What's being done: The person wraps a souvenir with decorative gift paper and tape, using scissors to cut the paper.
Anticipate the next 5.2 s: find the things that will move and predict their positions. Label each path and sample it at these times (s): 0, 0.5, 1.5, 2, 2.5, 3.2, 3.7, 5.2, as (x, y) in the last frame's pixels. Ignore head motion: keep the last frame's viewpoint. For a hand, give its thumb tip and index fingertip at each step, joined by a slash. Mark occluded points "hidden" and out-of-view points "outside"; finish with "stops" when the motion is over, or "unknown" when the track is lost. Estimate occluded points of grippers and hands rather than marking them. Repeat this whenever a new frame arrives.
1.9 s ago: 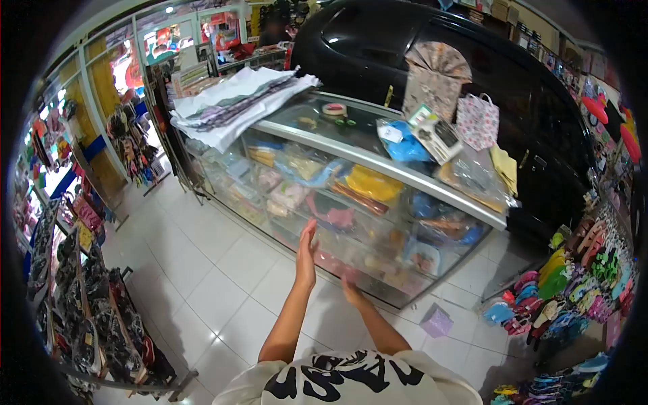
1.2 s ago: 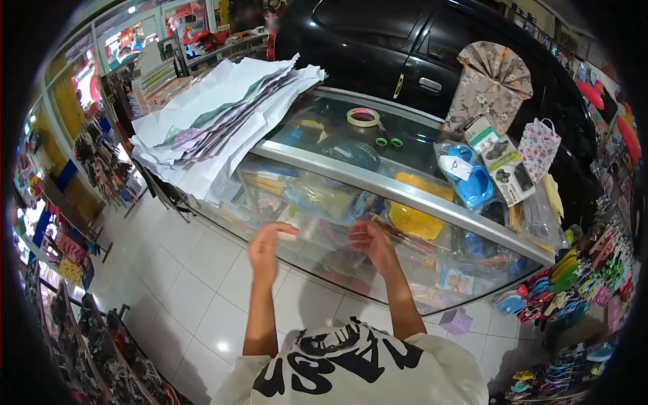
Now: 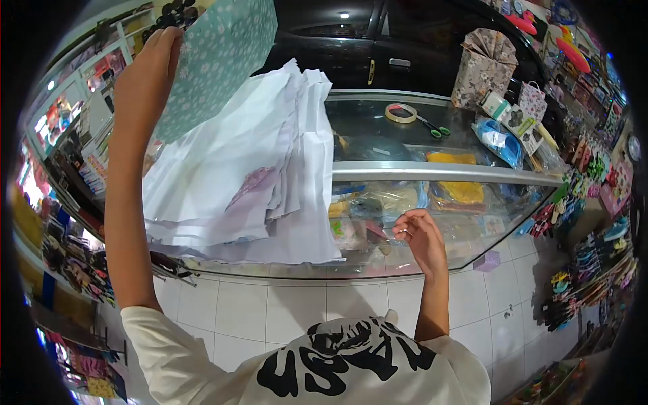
green daisy-print wrapping paper sheet with white back: (215, 66) (395, 139) (373, 70) (417, 119) (425, 140) (424, 141) (412, 133) (409, 135)
left hand: (177, 44)/(176, 35) (324, 217)/(343, 202) (255, 106)/(256, 91) (359, 173)/(373, 162) (421, 176)/(399, 156) (437, 178)/(423, 154) (420, 160)/(409, 141) (419, 159)/(404, 140)
right hand: (420, 219)/(408, 215) (480, 210)/(471, 207) (423, 119)/(423, 116) (481, 90)/(461, 90) (490, 151)/(484, 125) (444, 168)/(443, 150) (426, 155)/(424, 141) (423, 157)/(420, 143)

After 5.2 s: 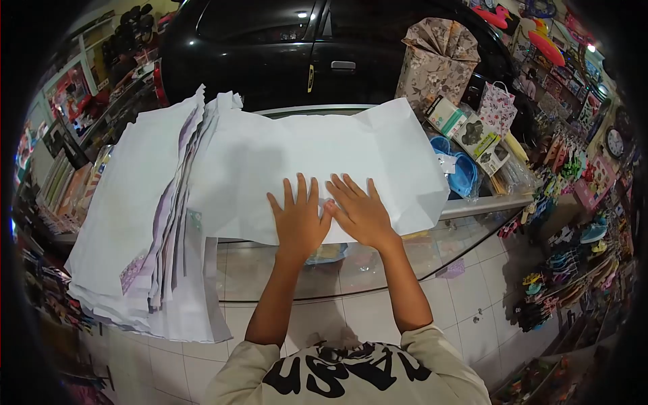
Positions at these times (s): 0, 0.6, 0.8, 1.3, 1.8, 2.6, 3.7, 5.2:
green daisy-print wrapping paper sheet with white back: (316, 174) (318, 173) (323, 173) (331, 170) (336, 167) (334, 171) (361, 171) (352, 160)
left hand: (328, 205)/(311, 181) (325, 199)/(305, 171) (323, 202)/(307, 175) (325, 200)/(306, 180) (258, 183)/(245, 161) (230, 164)/(244, 171) (342, 212)/(331, 177) (350, 219)/(349, 195)
right hand: (328, 206)/(332, 183) (331, 203)/(342, 173) (330, 204)/(344, 172) (332, 203)/(347, 171) (328, 213)/(334, 188) (350, 210)/(351, 187) (379, 191)/(372, 178) (368, 186)/(362, 182)

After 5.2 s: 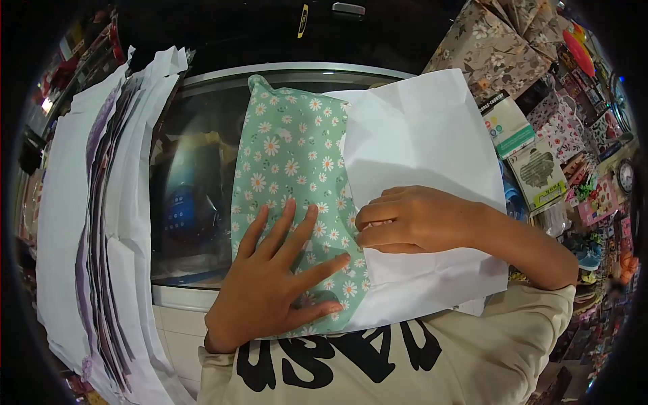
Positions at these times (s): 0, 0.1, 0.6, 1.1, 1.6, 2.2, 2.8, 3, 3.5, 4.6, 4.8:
green daisy-print wrapping paper sheet with white back: (354, 192) (352, 192) (352, 190) (355, 196) (357, 197) (358, 207) (369, 227) (374, 228) (356, 204) (342, 229) (326, 222)
left hand: (340, 311)/(342, 262) (340, 311)/(344, 263) (340, 314)/(346, 262) (339, 320)/(333, 248) (338, 320)/(333, 248) (336, 308)/(330, 241) (335, 300)/(328, 244) (339, 289)/(323, 228) (326, 174)/(293, 104) (210, 91)/(223, 72) (238, 92)/(232, 89)
right hand: (377, 248)/(368, 243) (375, 249)/(369, 243) (376, 242)/(369, 238) (379, 244)/(358, 247) (372, 248)/(361, 243) (373, 251)/(368, 208) (382, 289)/(374, 246) (367, 168)/(378, 143) (314, 113)/(321, 67) (342, 124)/(311, 128) (325, 144)/(315, 128)

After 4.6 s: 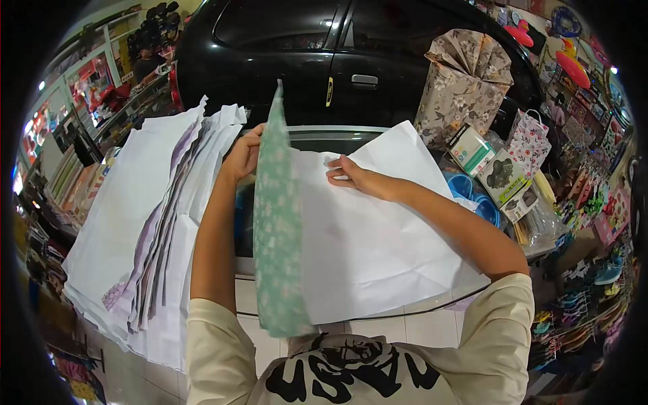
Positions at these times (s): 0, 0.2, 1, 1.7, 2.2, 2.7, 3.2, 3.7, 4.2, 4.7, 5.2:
green daisy-print wrapping paper sheet with white back: (349, 233) (339, 233) (361, 212) (362, 217) (363, 220) (332, 218) (334, 225) (336, 217) (288, 215) (283, 207) (284, 196)
left hand: (269, 137)/(276, 126) (284, 142)/(279, 141) (318, 209)/(301, 183) (324, 197)/(294, 163) (337, 281)/(319, 221) (332, 291)/(319, 234) (314, 247)/(313, 229) (327, 285)/(319, 238) (213, 256)/(182, 254) (331, 265)/(316, 227) (319, 264)/(308, 232)
right hand: (342, 154)/(330, 166) (334, 168)/(332, 165) (345, 270)/(323, 242) (352, 264)/(339, 218) (454, 211)/(467, 184) (355, 289)/(346, 251) (366, 278)/(352, 255) (407, 244)/(398, 209) (344, 291)/(332, 255) (346, 259)/(340, 232) (337, 139)/(334, 119)

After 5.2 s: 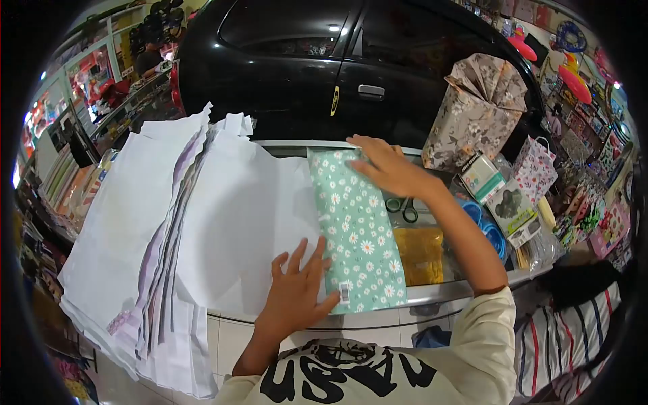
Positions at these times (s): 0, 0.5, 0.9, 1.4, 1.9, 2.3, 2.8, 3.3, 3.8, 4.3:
green daisy-print wrapping paper sheet with white back: (299, 223) (289, 226) (280, 221) (281, 229) (288, 230) (289, 229) (282, 232) stops
left hand: (334, 293)/(323, 260) (330, 291)/(332, 253) (331, 285)/(329, 245) (317, 281)/(317, 244) (286, 261)/(289, 234) (318, 293)/(313, 257) (297, 293)/(296, 261) (297, 291)/(302, 259) stops
right hand: (355, 164)/(351, 141) (339, 154)/(335, 161) (338, 116)/(346, 123) (328, 136)/(327, 130) (331, 272)/(323, 232) (325, 272)/(326, 245) (348, 275)/(340, 245) unknown

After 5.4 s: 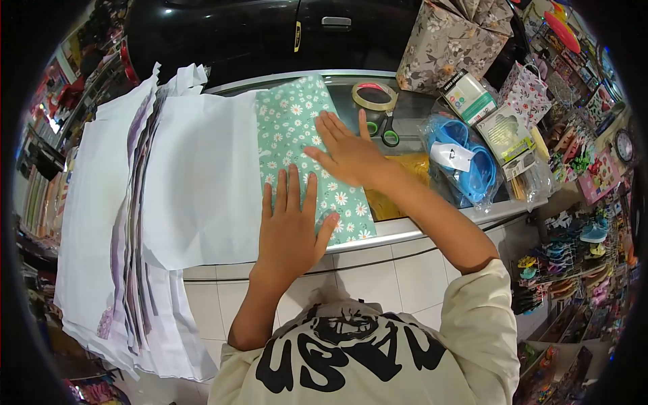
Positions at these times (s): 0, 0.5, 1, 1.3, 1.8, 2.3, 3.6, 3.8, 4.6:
green daisy-print wrapping paper sheet with white back: (253, 172) (255, 175) (249, 174) (250, 172) (257, 171) (252, 163) (308, 174) (312, 176) (314, 180)

